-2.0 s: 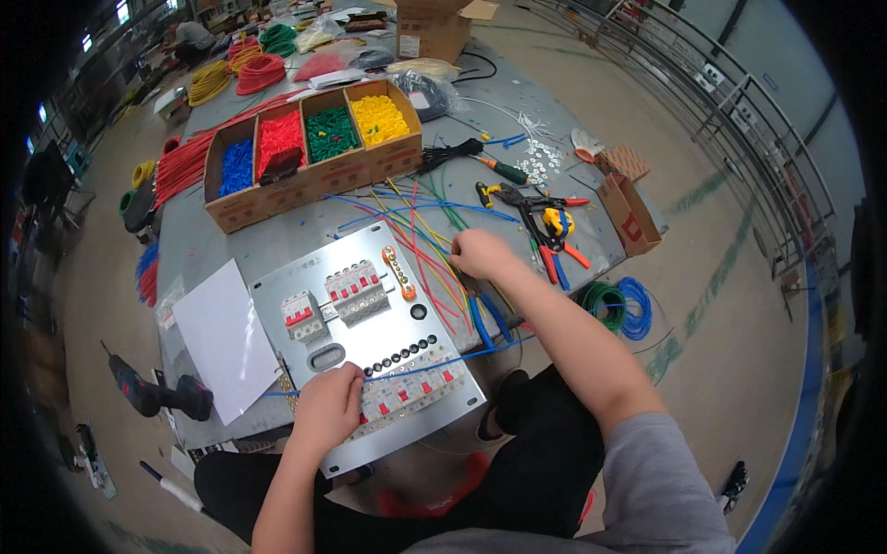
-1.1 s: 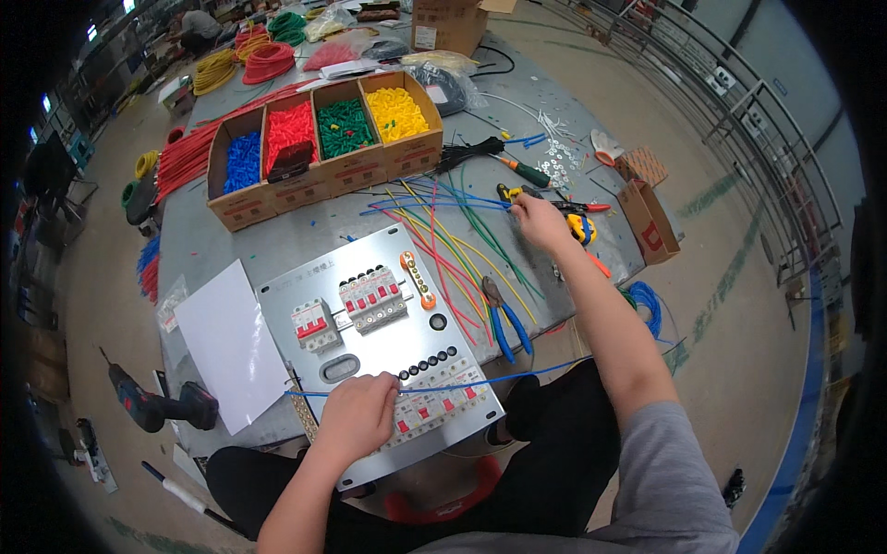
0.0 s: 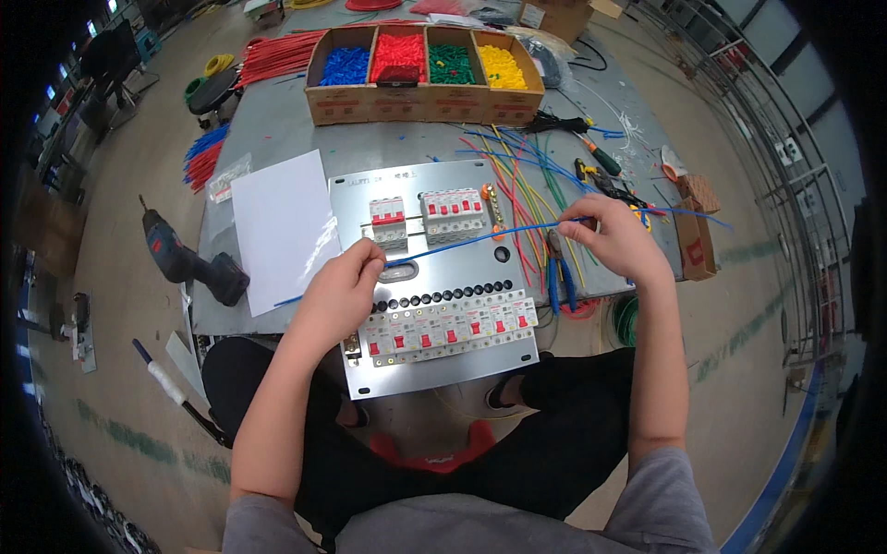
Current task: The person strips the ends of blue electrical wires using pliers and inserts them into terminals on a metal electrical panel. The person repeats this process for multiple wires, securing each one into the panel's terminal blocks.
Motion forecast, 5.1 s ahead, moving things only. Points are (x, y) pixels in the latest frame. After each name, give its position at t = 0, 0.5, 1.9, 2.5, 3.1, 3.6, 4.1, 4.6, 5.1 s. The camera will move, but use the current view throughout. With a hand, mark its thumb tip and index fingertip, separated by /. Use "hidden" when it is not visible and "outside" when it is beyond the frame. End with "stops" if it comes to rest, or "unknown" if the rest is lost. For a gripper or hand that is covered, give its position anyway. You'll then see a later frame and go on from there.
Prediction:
long blue wire: (492, 235) (493, 247) (492, 273) (489, 261) (489, 312) (487, 340) (501, 313) (505, 153) (544, 165)
blue-handled pliers: (559, 270) (559, 270) (559, 270) (559, 270) (559, 270) (554, 264) (658, 246) (551, 250) (509, 234)
left hand: (378, 264)/(376, 268) (392, 281)/(390, 285) (440, 291)/(436, 299) (433, 279)/(432, 287) (475, 323)/(478, 315) (477, 351)/(475, 346) (481, 322)/(479, 317) (452, 207)/(449, 205) (478, 211)/(479, 212)
right hand: (563, 231)/(566, 224) (519, 236)/(530, 236) (521, 262)/(523, 259) (518, 252)/(521, 249) (496, 323)/(503, 318) (544, 293)/(574, 276) (658, 252)/(634, 255) (533, 261)/(540, 237) (496, 252)/(510, 210)

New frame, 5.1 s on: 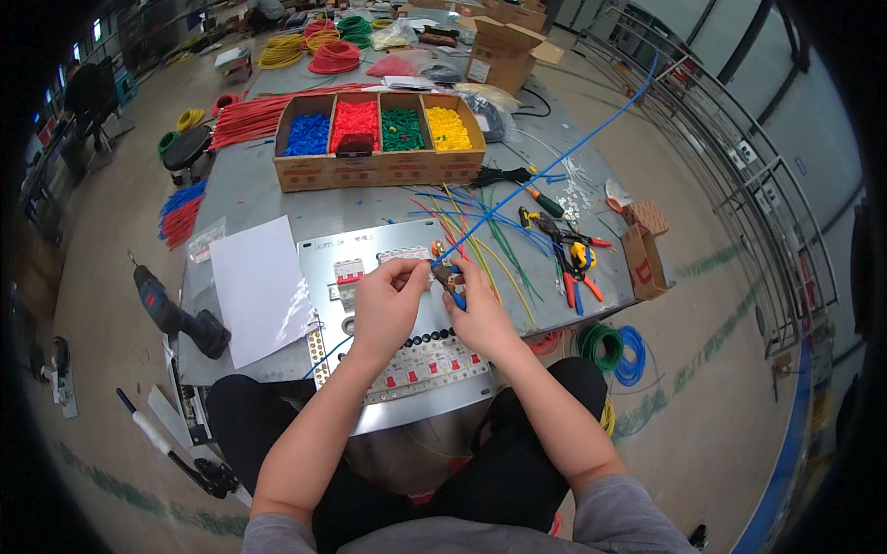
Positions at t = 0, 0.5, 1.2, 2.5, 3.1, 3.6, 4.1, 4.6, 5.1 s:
long blue wire: (485, 219) (485, 223) (480, 245) (498, 218) (498, 218) (523, 220) (742, 310) (581, 371) (542, 365)
short blue wire piece: hidden hidden hidden (281, 299) (317, 290) (324, 286) (327, 299) (372, 310) (368, 322)
blue-handled pliers: (452, 284) (452, 287) (464, 295) (529, 277) (544, 279) stops
left hand: (425, 267)/(427, 268) (430, 267)/(429, 270) (438, 284)/(437, 281) (315, 282)/(313, 285) (344, 291)/(340, 289) (352, 289)/(347, 287) (359, 289)/(357, 284) (385, 301)/(391, 301) (393, 310)/(398, 305)
right hand: (447, 300)/(457, 263) (448, 298)/(460, 275) (455, 307)/(471, 319) (517, 284)/(525, 295) (528, 271)/(533, 247) (559, 206)/(555, 192) (700, 311)/(724, 307) (479, 337)/(462, 312) (462, 342)/(446, 317)

